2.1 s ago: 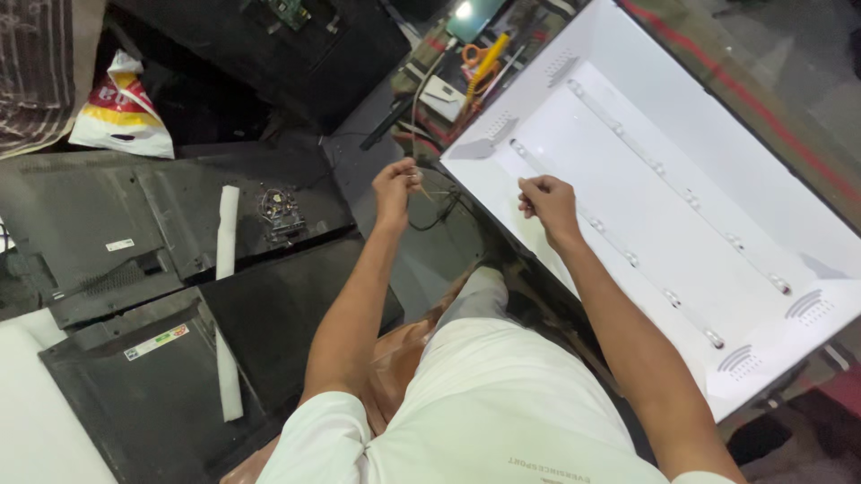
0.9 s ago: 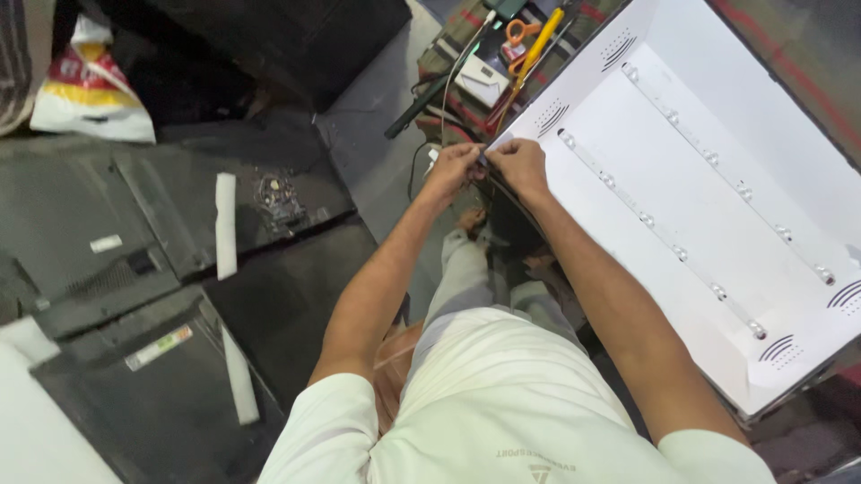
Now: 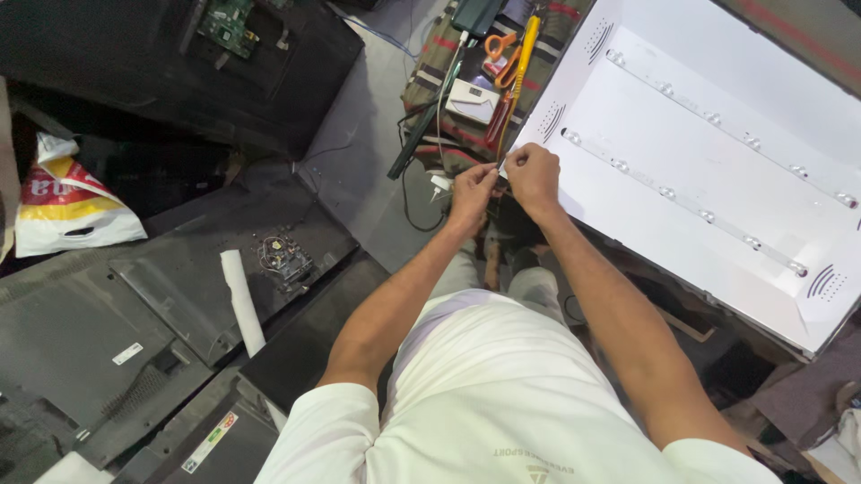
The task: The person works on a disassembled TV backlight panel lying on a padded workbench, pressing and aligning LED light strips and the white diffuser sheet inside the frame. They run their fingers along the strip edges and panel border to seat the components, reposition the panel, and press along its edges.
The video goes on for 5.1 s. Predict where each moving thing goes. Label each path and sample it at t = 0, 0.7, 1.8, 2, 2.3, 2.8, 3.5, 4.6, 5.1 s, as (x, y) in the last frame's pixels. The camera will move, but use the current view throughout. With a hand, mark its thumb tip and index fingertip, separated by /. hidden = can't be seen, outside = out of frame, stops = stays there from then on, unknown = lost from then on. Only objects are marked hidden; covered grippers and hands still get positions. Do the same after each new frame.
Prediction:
thin small strip of tape: (500, 164) (463, 161) (414, 139) (406, 141) (412, 146) (417, 133) (428, 117) (471, 84) (544, 21)
left hand: (496, 164)/(504, 158) (442, 184)/(447, 187) (409, 139)/(417, 131) (405, 141)/(411, 137) (411, 145)/(418, 140) (414, 134)/(417, 126) (425, 122)/(423, 107) (418, 132)/(411, 135) (439, 123)/(426, 137)
right hand: (509, 152)/(512, 156) (462, 156)/(465, 160) (416, 140)/(420, 135) (409, 143)/(412, 141) (412, 146)/(416, 147) (417, 133)/(424, 132) (431, 115)/(434, 118) (470, 80)/(471, 85) (543, 17)/(547, 21)

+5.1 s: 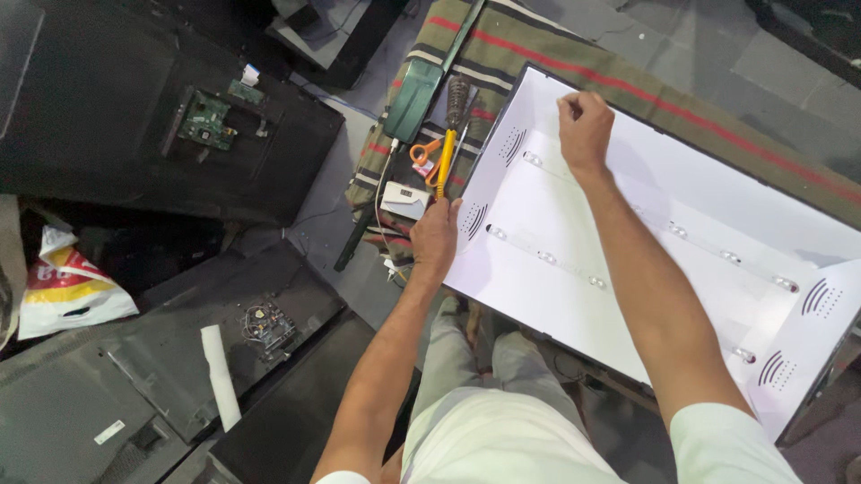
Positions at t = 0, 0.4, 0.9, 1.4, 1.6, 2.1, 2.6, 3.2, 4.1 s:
thin small strip of tape: (561, 102) (579, 58) (598, 32) (617, 18) (643, 16) outside (795, 54) (800, 83) (747, 21)
left hand: (459, 204)/(447, 217) (478, 203)/(474, 192) (529, 160)/(523, 162) (609, 49)/(608, 32) (622, 35)/(618, 15) (637, 33)/(628, 22) (652, 22)/(645, 23) (700, 13)/(686, 10) outside
right hand: (560, 99)/(565, 102) (576, 68)/(579, 63) (612, 46)/(607, 44) (627, 24)/(625, 17) (646, 16)/(648, 12) outside/(769, 23) (803, 47)/(788, 66) (805, 79)/(806, 95) (749, 18)/(752, 40)

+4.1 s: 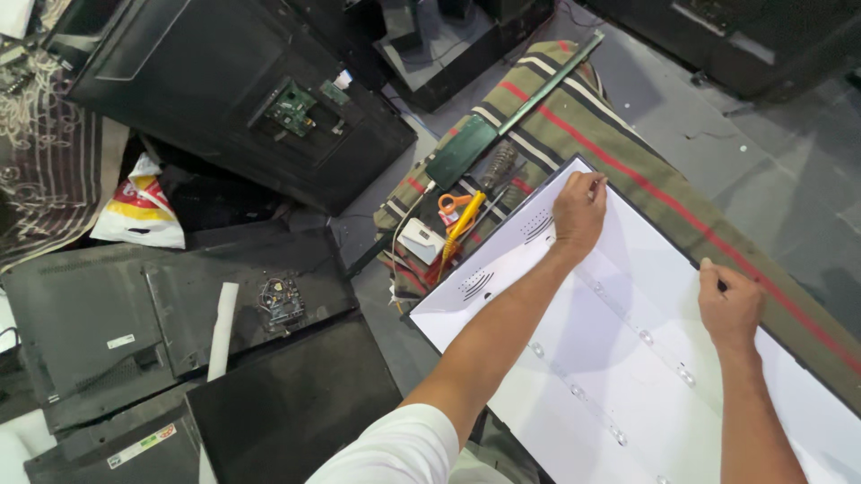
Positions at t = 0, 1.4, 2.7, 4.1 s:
thin small strip of tape: (706, 262) (691, 294) (610, 233) (677, 267)
left hand: (607, 179)/(604, 175) (590, 212)/(586, 208) (594, 236)/(597, 220) (616, 250)/(614, 245)
right hand: (707, 262)/(709, 281) (692, 296)/(693, 312) (610, 238)/(612, 235) (681, 268)/(668, 277)

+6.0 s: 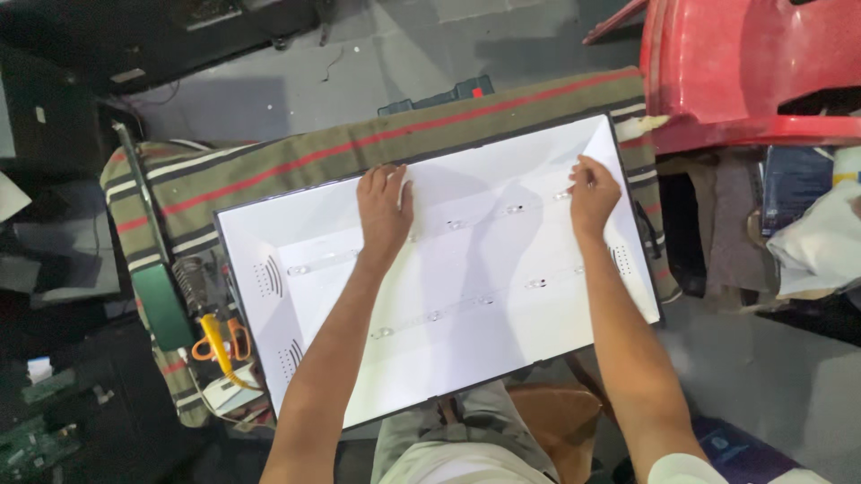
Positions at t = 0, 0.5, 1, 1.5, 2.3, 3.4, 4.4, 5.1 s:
left hand: (407, 185)/(402, 167) (447, 180)/(439, 172) (530, 150)/(523, 149) (560, 148)/(554, 148) (564, 137)/(561, 134) (560, 120)/(555, 116) (510, 100)/(502, 97) (484, 96)/(478, 94)
right hand: (579, 158)/(575, 149) (572, 159)/(578, 134) (637, 139)/(645, 114) (679, 122)/(677, 114) (682, 113)/(689, 97) (672, 92)/(679, 83) (619, 70)/(612, 68) (584, 64)/(585, 56)

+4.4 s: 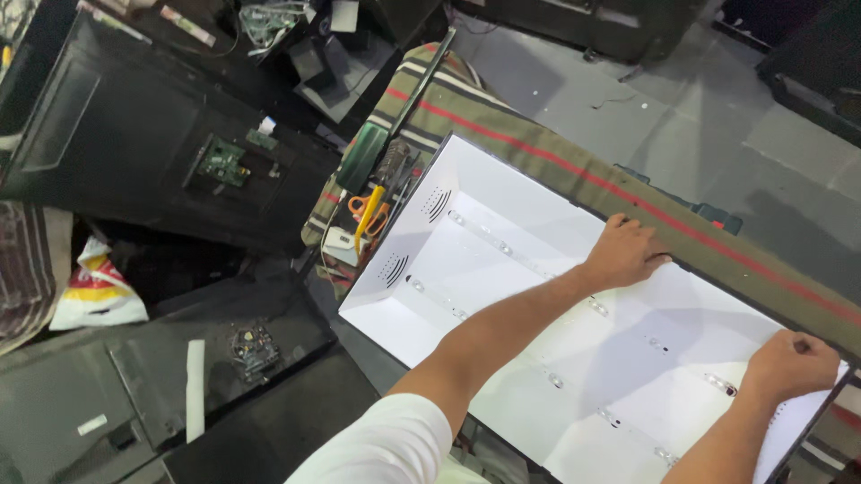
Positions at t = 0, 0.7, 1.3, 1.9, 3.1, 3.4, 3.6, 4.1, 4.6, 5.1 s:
left hand: (671, 261)/(668, 252) (652, 238)/(650, 232) (664, 261)/(669, 253) (659, 276)/(662, 268) (623, 310)/(637, 296) (632, 341)/(668, 336) (622, 342)/(662, 338) (615, 348)/(652, 342) (606, 351)/(639, 344) (608, 359)/(639, 348)
right hand: (805, 335)/(800, 327) (773, 298)/(782, 293) (791, 325)/(805, 325) (795, 336)/(796, 336) (731, 362)/(733, 366) (713, 361)/(721, 368) (708, 362)/(718, 371) (694, 369)/(704, 372) (685, 371)/(692, 376) (674, 405)/(664, 401)

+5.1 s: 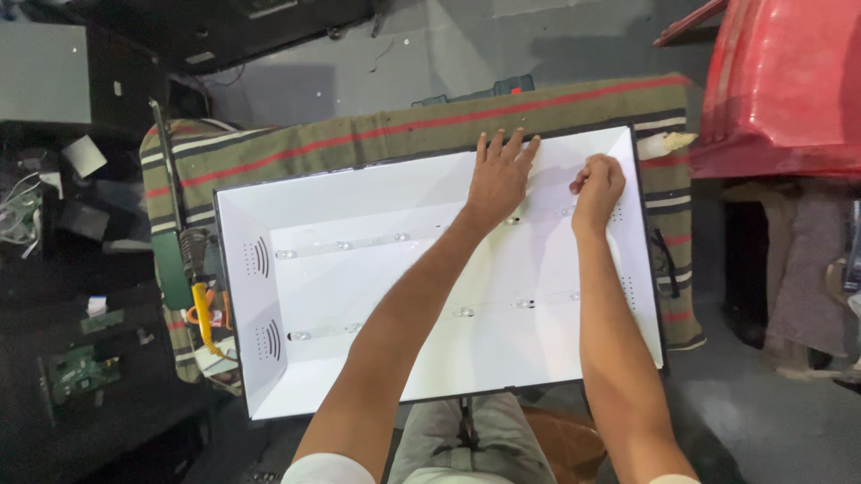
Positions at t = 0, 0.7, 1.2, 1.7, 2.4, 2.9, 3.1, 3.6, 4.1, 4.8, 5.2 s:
thin small strip of tape: hidden (634, 224) (697, 289) hidden hidden hidden hidden hidden (411, 296) (296, 298) (298, 296)
left hand: (525, 169)/(539, 135) (538, 169)/(567, 138) (413, 271)/(405, 242) (344, 318)/(330, 297) (265, 369)/(244, 358) (274, 364)/(288, 352) (282, 373)/(294, 358) (288, 335)/(291, 325) (278, 299)/(281, 287) (302, 291)/(308, 276) (305, 287)/(316, 276)
right hand: (598, 149)/(589, 154) (641, 217)/(633, 227) (729, 282)/(720, 280) (767, 276)/(741, 285) (802, 324)/(788, 305) (792, 330)/(784, 325) (793, 321)/(785, 318) (814, 277)/(815, 277) (399, 293)/(406, 289) (266, 306)/(276, 302) (271, 297)/(282, 299)

